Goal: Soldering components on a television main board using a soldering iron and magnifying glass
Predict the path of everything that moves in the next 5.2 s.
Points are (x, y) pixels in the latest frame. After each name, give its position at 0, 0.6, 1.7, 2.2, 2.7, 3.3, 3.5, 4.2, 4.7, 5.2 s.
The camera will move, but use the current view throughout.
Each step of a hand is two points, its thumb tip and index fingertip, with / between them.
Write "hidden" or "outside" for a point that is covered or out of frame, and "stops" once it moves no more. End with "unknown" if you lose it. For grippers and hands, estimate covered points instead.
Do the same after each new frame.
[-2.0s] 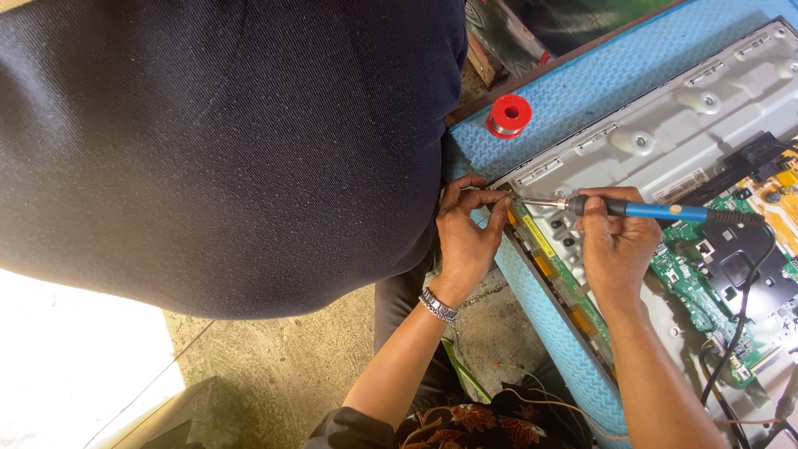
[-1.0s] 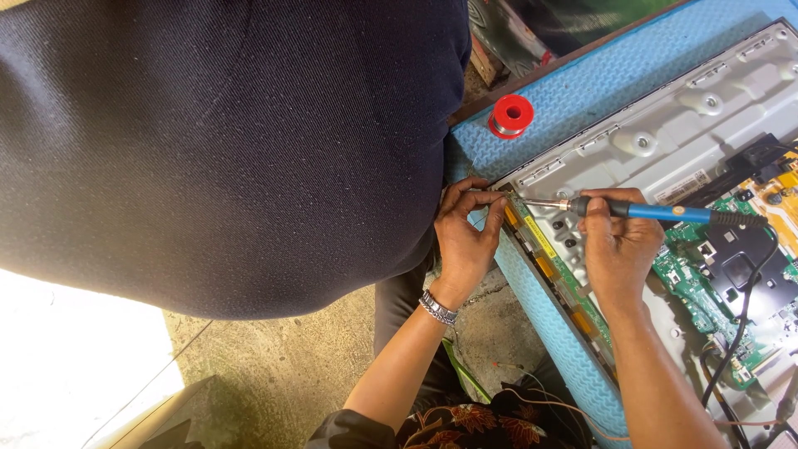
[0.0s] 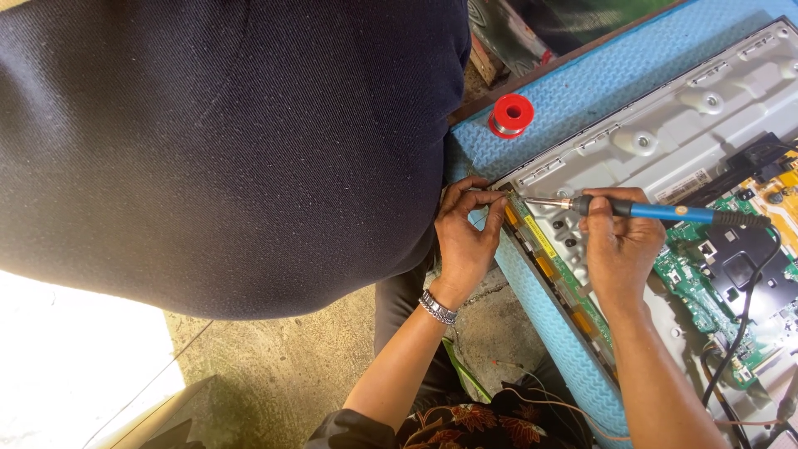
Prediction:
blue soldering iron: (643, 210) (649, 210) (661, 216) (647, 217) stops
right hand: (597, 197)/(588, 194) (605, 197)/(595, 195) (612, 202)/(598, 206) (604, 204)/(591, 203) stops

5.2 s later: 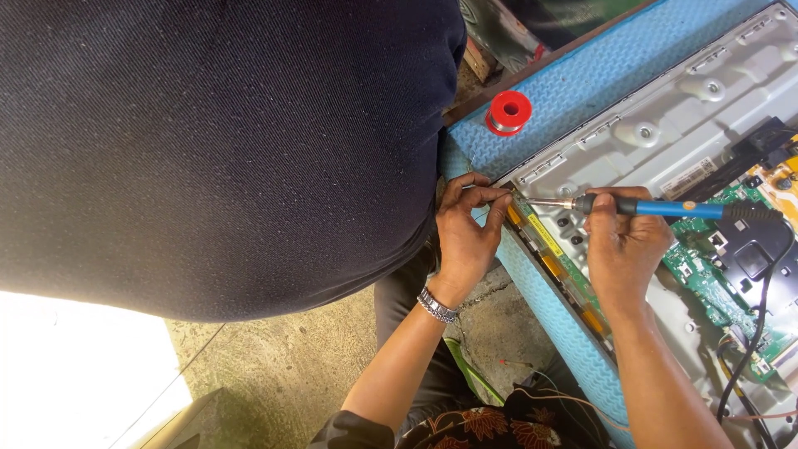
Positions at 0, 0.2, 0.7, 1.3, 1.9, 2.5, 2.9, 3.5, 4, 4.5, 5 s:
blue soldering iron: (650, 207) (649, 207) (648, 209) (654, 208) (583, 379) (656, 207) (648, 208) (658, 206) (693, 237) (730, 249) (666, 195)
short thin silver wire: (491, 188) (491, 189) (492, 189) (492, 188) (479, 199) (481, 203) (480, 203) (478, 203) (499, 221) (497, 248) (493, 199)
left hand: (506, 197)/(506, 194) (506, 197)/(506, 194) (509, 198)/(508, 193) (505, 197)/(504, 193) (484, 197)/(490, 189) (502, 194)/(495, 164) (501, 197)/(494, 166) (493, 194)/(495, 174) (522, 221)/(526, 212) (529, 255)/(517, 255) (485, 205)/(498, 184)
right hand: (604, 194)/(591, 196) (604, 195)/(592, 195) (603, 195)/(591, 196) (608, 195)/(594, 197) (536, 355)/(539, 331) (612, 191)/(601, 191) (603, 192)/(592, 190) (613, 192)/(600, 191) (642, 220)/(619, 223) (676, 227)/(657, 229) (617, 182)/(606, 182)

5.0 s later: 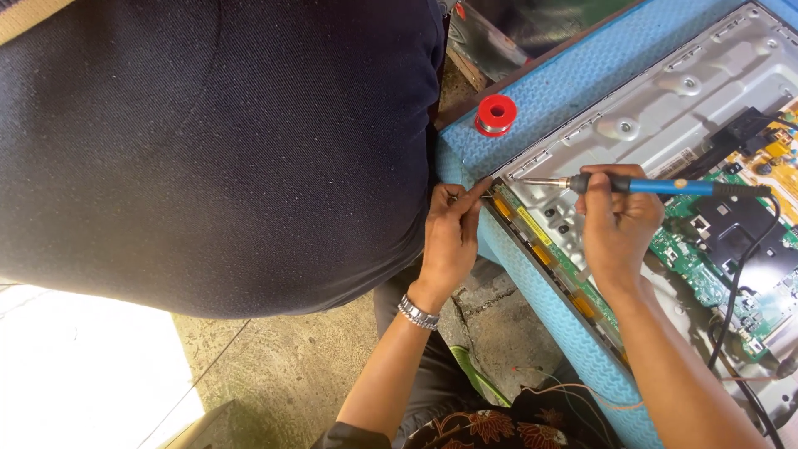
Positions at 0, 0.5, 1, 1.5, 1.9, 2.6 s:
blue soldering iron: (642, 185) (634, 192) (626, 192) (625, 191) (627, 191) (641, 193)
left hand: (476, 203)/(488, 183) (496, 194)/(492, 192) (496, 193)/(492, 195) (496, 194)/(492, 196) (493, 194)/(491, 195) (481, 207)/(478, 204)
right hand: (598, 175)/(586, 176) (589, 183)/(578, 182) (583, 186)/(573, 184) (582, 185)/(572, 182) (584, 185)/(573, 182) (599, 183)/(585, 182)

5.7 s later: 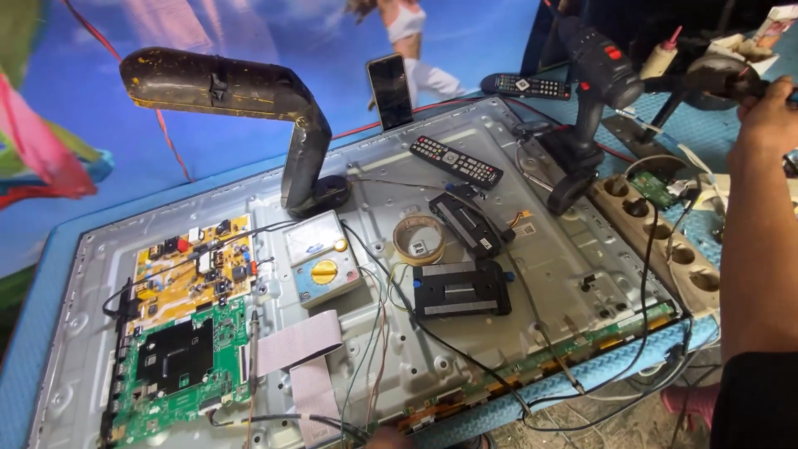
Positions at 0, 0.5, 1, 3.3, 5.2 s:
blue soldering iron: (761, 91) (783, 92) hidden hidden hidden
black magnifying glass: (536, 162) (536, 162) hidden hidden (530, 119)
right hand: (783, 73)/(765, 83) (759, 77)/(762, 97) (351, 182)/(365, 191) unknown

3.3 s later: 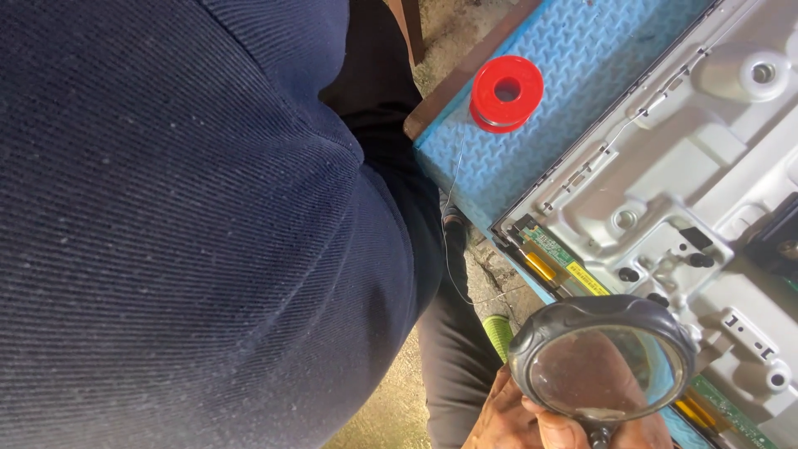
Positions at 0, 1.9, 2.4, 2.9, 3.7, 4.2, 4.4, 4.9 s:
short thin silver wire: (445, 237) (445, 237) (445, 237) (445, 237) (445, 237) (436, 250) (432, 227) (490, 258)

